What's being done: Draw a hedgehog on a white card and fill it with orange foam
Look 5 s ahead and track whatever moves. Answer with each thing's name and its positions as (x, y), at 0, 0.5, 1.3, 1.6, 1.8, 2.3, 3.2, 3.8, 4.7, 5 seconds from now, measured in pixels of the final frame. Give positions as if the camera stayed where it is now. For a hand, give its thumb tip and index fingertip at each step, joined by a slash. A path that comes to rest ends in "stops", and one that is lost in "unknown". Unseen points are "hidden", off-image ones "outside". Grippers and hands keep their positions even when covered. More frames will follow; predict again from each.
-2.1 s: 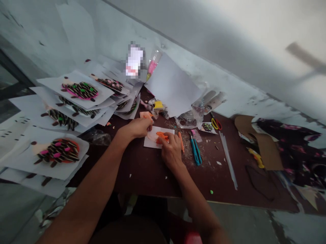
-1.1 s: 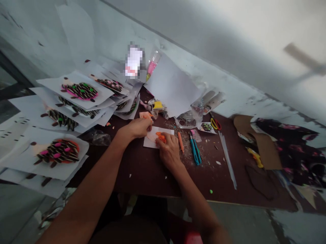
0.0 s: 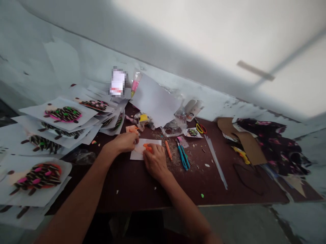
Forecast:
left hand: (132, 143)/(137, 143) (130, 145)/(138, 141) (134, 152)/(138, 144) stops
right hand: (144, 153)/(143, 153) (151, 155)/(145, 150) (150, 155)/(143, 152) (143, 155)/(141, 151) (143, 156)/(140, 152) (145, 154)/(144, 151) (144, 153)/(143, 149) (147, 150)/(145, 149) (144, 154)/(143, 149) (141, 154)/(143, 148)

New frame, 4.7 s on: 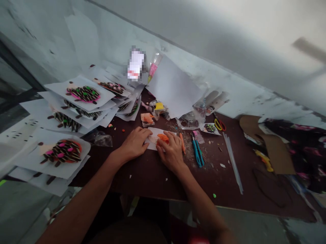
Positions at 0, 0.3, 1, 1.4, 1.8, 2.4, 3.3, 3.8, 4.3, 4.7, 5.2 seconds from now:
right hand: (158, 145)/(157, 140) (155, 145)/(156, 139) (154, 146)/(155, 144) (157, 146)/(156, 142) (154, 147)/(155, 143) (155, 147)/(154, 145) (151, 146)/(155, 141) (153, 145)/(157, 139) (155, 145)/(156, 140) (159, 143)/(159, 139) (161, 143)/(159, 139)

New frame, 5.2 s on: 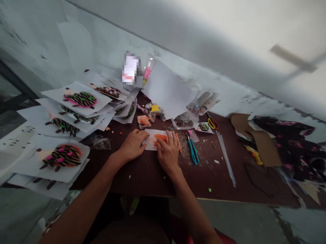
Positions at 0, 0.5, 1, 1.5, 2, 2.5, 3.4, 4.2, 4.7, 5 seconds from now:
left hand: (144, 143)/(150, 137) (143, 143)/(150, 136) (145, 144)/(153, 133) stops

